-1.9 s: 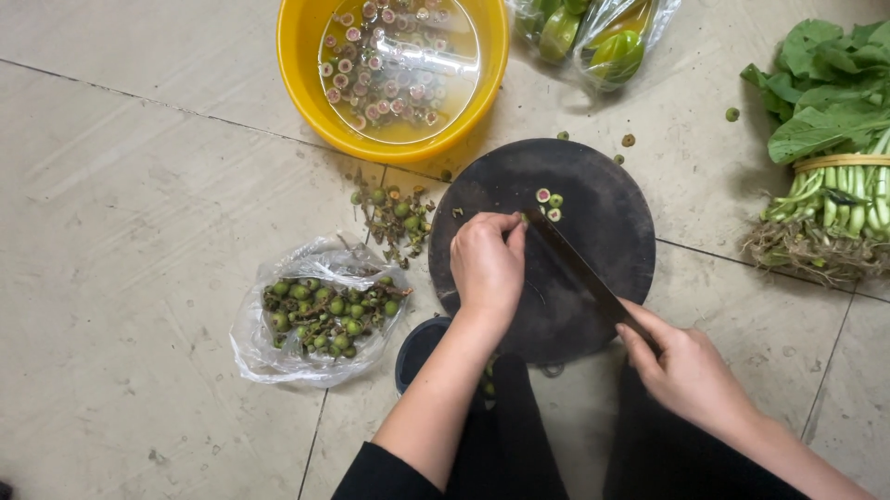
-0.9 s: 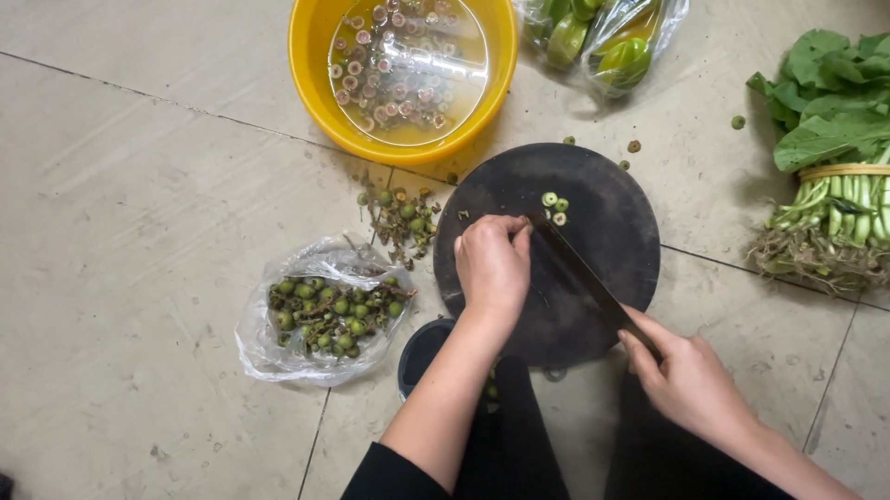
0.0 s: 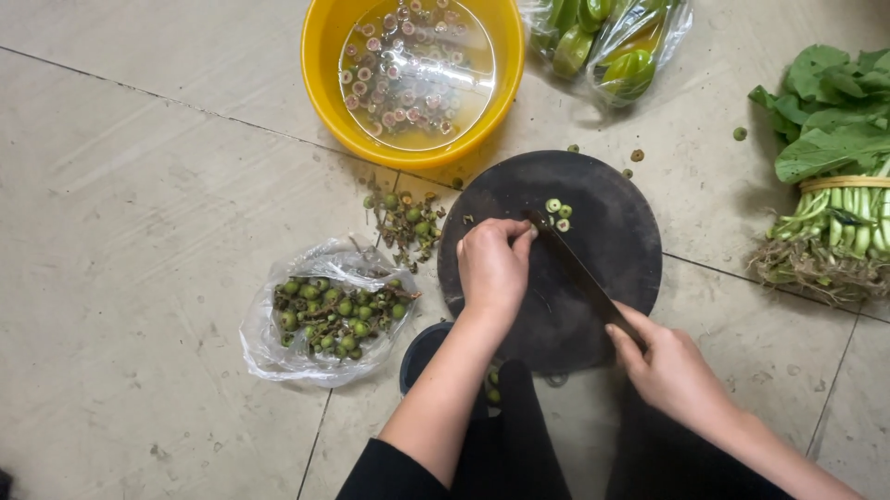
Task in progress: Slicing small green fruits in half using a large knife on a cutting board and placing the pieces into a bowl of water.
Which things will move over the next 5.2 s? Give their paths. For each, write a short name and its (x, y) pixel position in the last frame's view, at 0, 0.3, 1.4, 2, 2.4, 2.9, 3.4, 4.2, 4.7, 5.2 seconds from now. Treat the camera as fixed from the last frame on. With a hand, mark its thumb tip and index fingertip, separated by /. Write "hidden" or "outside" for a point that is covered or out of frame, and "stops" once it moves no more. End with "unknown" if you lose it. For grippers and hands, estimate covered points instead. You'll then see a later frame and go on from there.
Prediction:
large knife with wooden handle: (604, 304) (611, 309) (608, 307) (611, 310) (612, 308) (631, 304) (619, 312) (616, 320) stops
right hand: (618, 339)/(604, 304) (627, 348)/(615, 308) (621, 345)/(606, 312) (627, 352)/(616, 316) (629, 346)/(617, 307) (642, 349)/(630, 314) (635, 353)/(624, 317) (632, 362)/(618, 332) (635, 361)/(620, 331) (637, 363)/(628, 325)

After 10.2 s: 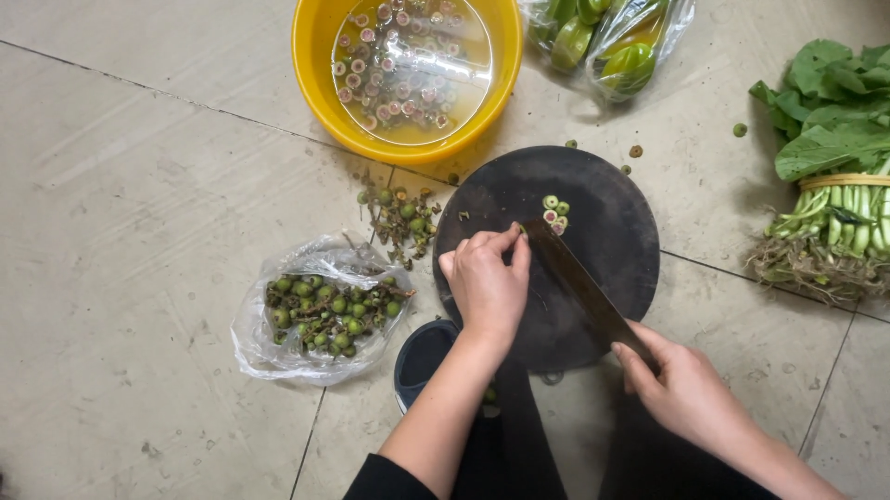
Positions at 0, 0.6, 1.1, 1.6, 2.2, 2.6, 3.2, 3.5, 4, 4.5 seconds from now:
large knife with wooden handle: (606, 318) (603, 315) (588, 306) (625, 309) (652, 312) (672, 309) (627, 294) (618, 280) (584, 230) (606, 177)
pile of green fruit slices: (556, 214) (556, 214) (556, 214) (556, 214) (556, 214) (556, 214) (548, 217) (532, 185) hidden hidden
left hand: (519, 240)/(517, 231) (520, 241)/(519, 233) (520, 242)/(518, 234) (525, 240)/(516, 231) (567, 238)/(546, 216) (530, 220)/(523, 208) (547, 235)/(535, 204) (534, 202)/(519, 172) (465, 193)/(498, 123) (544, 263)/(533, 238)
right hand: (624, 359)/(613, 325) (619, 353)/(605, 323) (593, 339)/(579, 318) (646, 353)/(628, 309) (668, 362)/(658, 303) (694, 342)/(673, 334) (640, 308)/(625, 314) (630, 296)/(617, 308) (580, 240)/(570, 204) (613, 239)/(605, 178)

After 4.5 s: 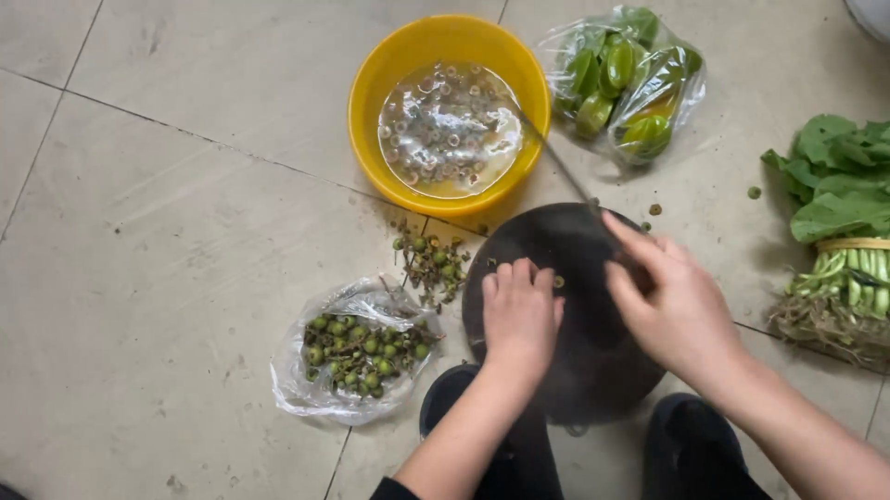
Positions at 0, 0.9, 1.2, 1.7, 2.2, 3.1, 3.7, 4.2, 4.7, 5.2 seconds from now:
large knife with wooden handle: (608, 222) (677, 283) (675, 321) (650, 380) (638, 395) (633, 393) (655, 383) (637, 366) (636, 342) (633, 342)
sprig of small green fruits: (529, 327) (529, 327) (529, 327) (540, 295) (537, 298) (545, 298) (559, 256) (559, 256) (553, 253) (551, 253)
small round green fruit: hidden hidden hidden hidden hidden hidden (518, 312) (549, 299) stops
left hand: (557, 301)/(546, 277) (461, 219)/(457, 176) (538, 332)/(519, 294) (533, 307)/(535, 289) (534, 311)/(528, 308) (546, 315)/(536, 314) (516, 326)/(510, 315) (549, 310)/(552, 294) (545, 254)/(544, 250) (540, 255)/(542, 250)
right hand: (616, 277)/(607, 224) (664, 312)/(661, 307) (673, 356)/(667, 344) (667, 423)/(660, 387) (662, 439)/(648, 403) (657, 435)/(644, 404) (676, 428)/(666, 399) (651, 398)/(637, 363) (647, 374)/(638, 341) (647, 370)/(636, 340)

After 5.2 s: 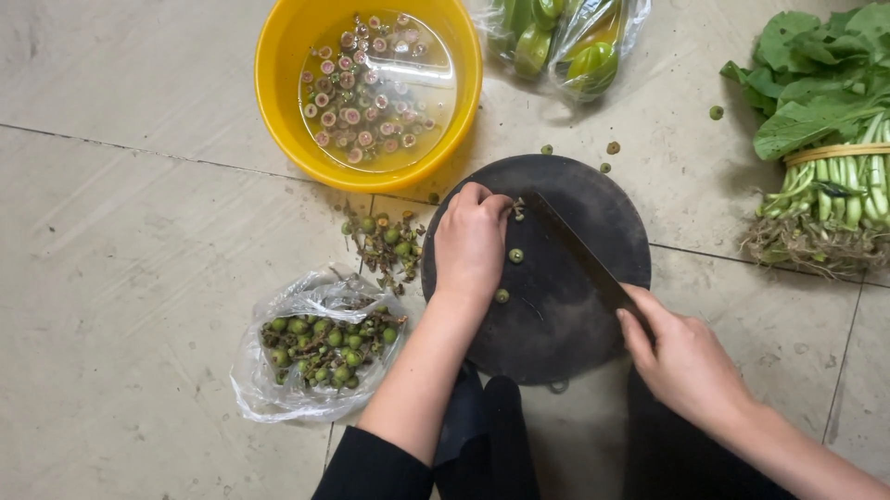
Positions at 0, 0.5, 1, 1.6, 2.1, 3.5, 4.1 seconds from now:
large knife with wooden handle: (613, 293) (612, 291) (608, 288) (608, 304) (606, 302) (658, 289) (617, 248)
sprig of small green fruits: (517, 208) (517, 209) (517, 210) (510, 215) (509, 213) (568, 206) hidden
left hand: (505, 211)/(507, 206) (506, 211)/(506, 206) (507, 211)/(507, 207) (511, 229)/(501, 236) (512, 227)/(506, 238) (562, 227)/(558, 208) (406, 137)/(389, 89)
right hand: (629, 321)/(616, 291) (629, 320)/(613, 288) (628, 315)/(614, 286) (625, 342)/(616, 312) (624, 336)/(611, 305) (662, 300)/(655, 318) (611, 263)/(604, 277)

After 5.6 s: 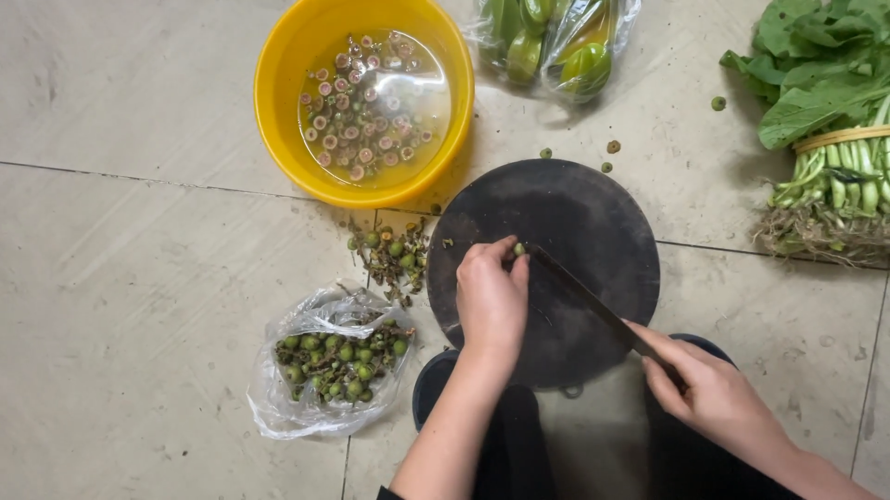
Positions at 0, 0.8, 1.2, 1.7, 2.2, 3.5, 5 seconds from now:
large knife with wooden handle: (630, 335) (625, 332) (622, 319) (702, 243) (688, 310) (621, 337) (620, 338)
right hand: (655, 379)/(630, 326) (650, 369)/(624, 321) (643, 356)/(617, 310) (718, 293)/(697, 232) (687, 300)/(689, 325) (645, 377)/(624, 330) (640, 373)/(623, 331)

